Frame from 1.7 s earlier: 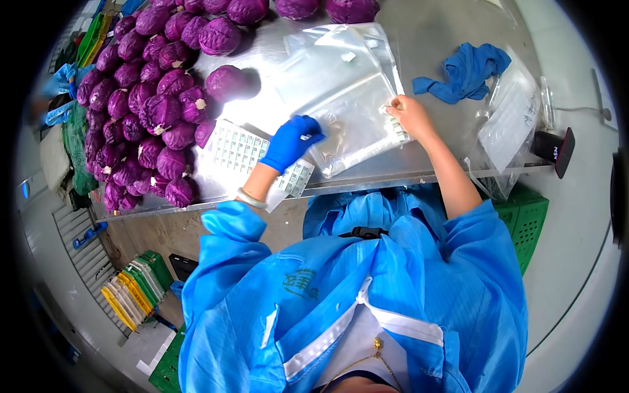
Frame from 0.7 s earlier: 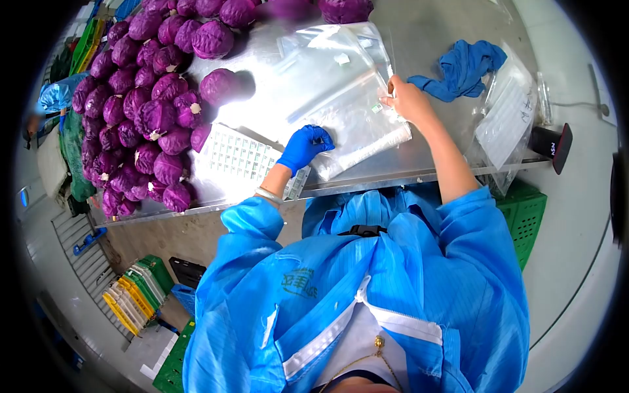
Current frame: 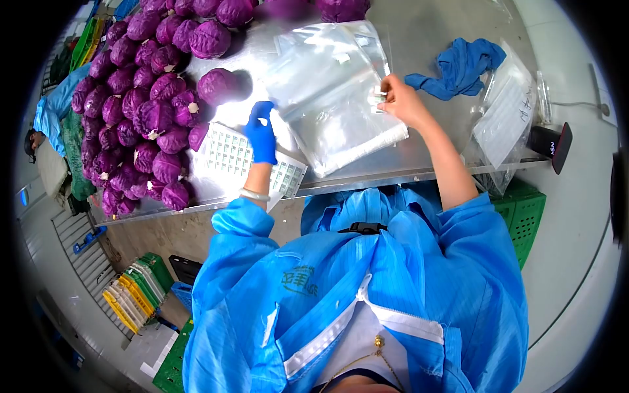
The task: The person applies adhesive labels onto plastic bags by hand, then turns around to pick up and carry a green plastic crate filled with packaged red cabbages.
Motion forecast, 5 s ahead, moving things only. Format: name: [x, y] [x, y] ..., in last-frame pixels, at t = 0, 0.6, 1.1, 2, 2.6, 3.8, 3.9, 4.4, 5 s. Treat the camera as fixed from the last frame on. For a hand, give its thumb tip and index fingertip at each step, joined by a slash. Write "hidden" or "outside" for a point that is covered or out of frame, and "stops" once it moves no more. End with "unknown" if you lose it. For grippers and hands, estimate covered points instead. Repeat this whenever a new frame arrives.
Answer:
stack of clear plastic bags: [334, 100] [337, 100] [338, 101] [332, 100] [335, 99] [347, 99] [348, 99] [344, 103] [343, 102]
small strip of green-white labels: [378, 98] [397, 80] [397, 84] [361, 116] [378, 108] [375, 132] [381, 136] [376, 121] hidden
left hand: [268, 109]/[270, 104] [255, 95]/[263, 88] [322, 144]/[323, 139] [261, 89]/[267, 87] [332, 124]/[331, 110] [325, 91]/[315, 95] [324, 92]/[314, 96] [328, 98]/[319, 99] [330, 92]/[329, 87]
right hand: [382, 106]/[384, 90] [398, 85]/[404, 78] [396, 89]/[401, 83] [358, 117]/[362, 109] [381, 102]/[381, 100] [367, 140]/[371, 136] [373, 143]/[376, 141] [376, 122]/[379, 115] [375, 131]/[373, 123]

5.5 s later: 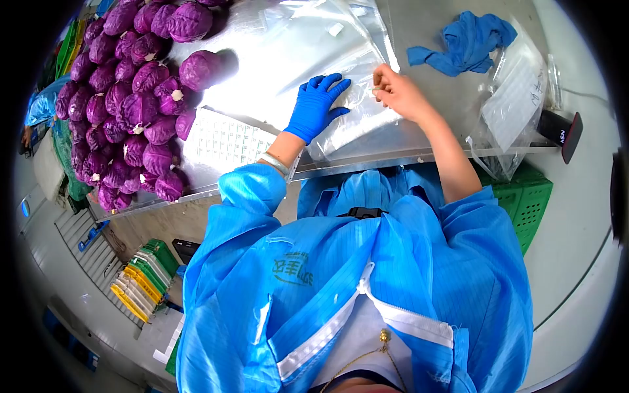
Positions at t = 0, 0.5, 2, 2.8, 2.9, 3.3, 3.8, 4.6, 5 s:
white sheet of adhesive labels: [239, 146] [239, 146] [244, 149] [180, 130] [172, 136] [168, 155] [125, 146] [149, 190] [167, 179]
stack of clear plastic bags: [334, 79] [339, 76] [291, 101] stops
left hand: [347, 110]/[349, 81] [335, 113]/[333, 106] [210, 140]/[198, 131] [126, 195]/[122, 173] [117, 210]/[110, 184] [109, 225]/[99, 195] [102, 223]/[97, 201] [85, 252]/[55, 245] [98, 228]/[107, 207]
right hand: [374, 92]/[376, 83] [402, 55]/[414, 54] [322, 111]/[316, 78] [203, 185]/[192, 125] [209, 190]/[197, 124] [168, 221]/[143, 151] [145, 217]/[118, 164] [103, 242]/[98, 228] [142, 254]/[113, 158]

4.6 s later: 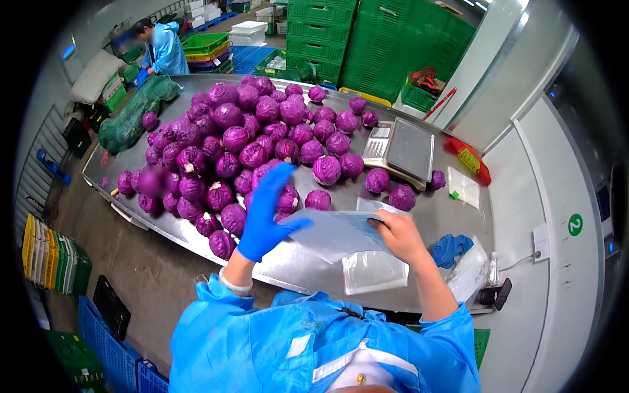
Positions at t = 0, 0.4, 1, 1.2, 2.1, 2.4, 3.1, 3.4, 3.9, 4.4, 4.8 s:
white sheet of adhesive labels: [334, 233] [346, 238] [380, 257] [397, 261] [441, 308] [451, 325] [450, 333] [471, 297] [479, 286] [487, 262] [502, 252]
stack of clear plastic bags: [376, 260] [376, 260] [376, 260] [376, 260] [376, 260] [376, 260] [376, 260] [376, 260] [376, 260] [405, 245] [397, 238]
clear zip bag holding white sheets: [469, 275] [469, 275] [469, 275] [469, 275] [469, 275] [469, 275] [474, 281] [466, 290] [472, 286] [483, 264] [503, 259]
left hand: [302, 207]/[291, 171] [302, 212]/[307, 212] [339, 226]/[336, 195] [354, 233]/[360, 222] [434, 277]/[443, 272] [451, 283]/[452, 282] [468, 294]/[471, 295] [466, 312]/[471, 311] [482, 318]/[486, 317] [392, 272]/[396, 261] [395, 259]/[401, 241]
right hand: [373, 225]/[371, 219] [408, 239]/[412, 217] [426, 273]/[430, 262] [434, 283]/[441, 270] [455, 315]/[456, 316] [463, 346]/[464, 338] [442, 353]/[441, 351] [463, 313]/[459, 310] [477, 317]/[470, 310] [496, 279]/[496, 275] [518, 264]/[521, 259]

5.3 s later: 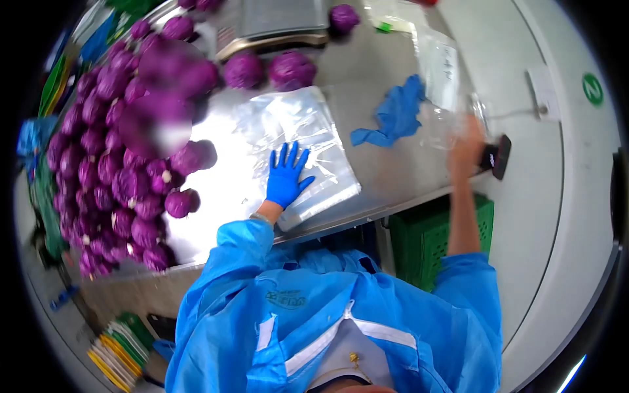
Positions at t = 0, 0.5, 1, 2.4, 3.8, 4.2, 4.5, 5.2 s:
stack of clear plastic bags: [298, 152] [308, 163] stops
clear zip bag holding white sheets: [439, 77] [449, 91] stops
left hand: [314, 177]/[307, 149] [314, 179]/[313, 152] [435, 248]/[452, 240] [301, 353]/[305, 351] outside outside outside outside
right hand: [452, 129]/[466, 116] [411, 168]/[420, 149] [451, 274]/[463, 272] [197, 361]/[198, 360] outside outside outside outside

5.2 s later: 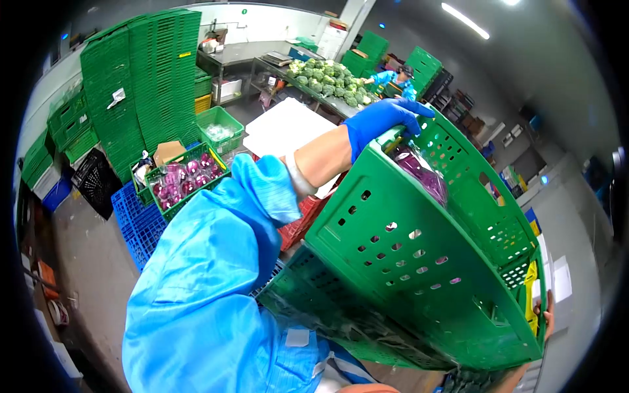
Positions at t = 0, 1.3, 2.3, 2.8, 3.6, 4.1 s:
green crate of bagged red cabbages: [432, 241] [89, 196] [37, 201] [31, 181] [28, 159] [33, 158]
left hand: [417, 129]/[432, 118] [39, 219]/[39, 209] unknown
right hand: [543, 301]/[539, 279] [124, 119]/[127, 114] [44, 153]/[44, 152] [38, 139]/[38, 139] [37, 130]/[38, 129] [43, 130]/[43, 130]

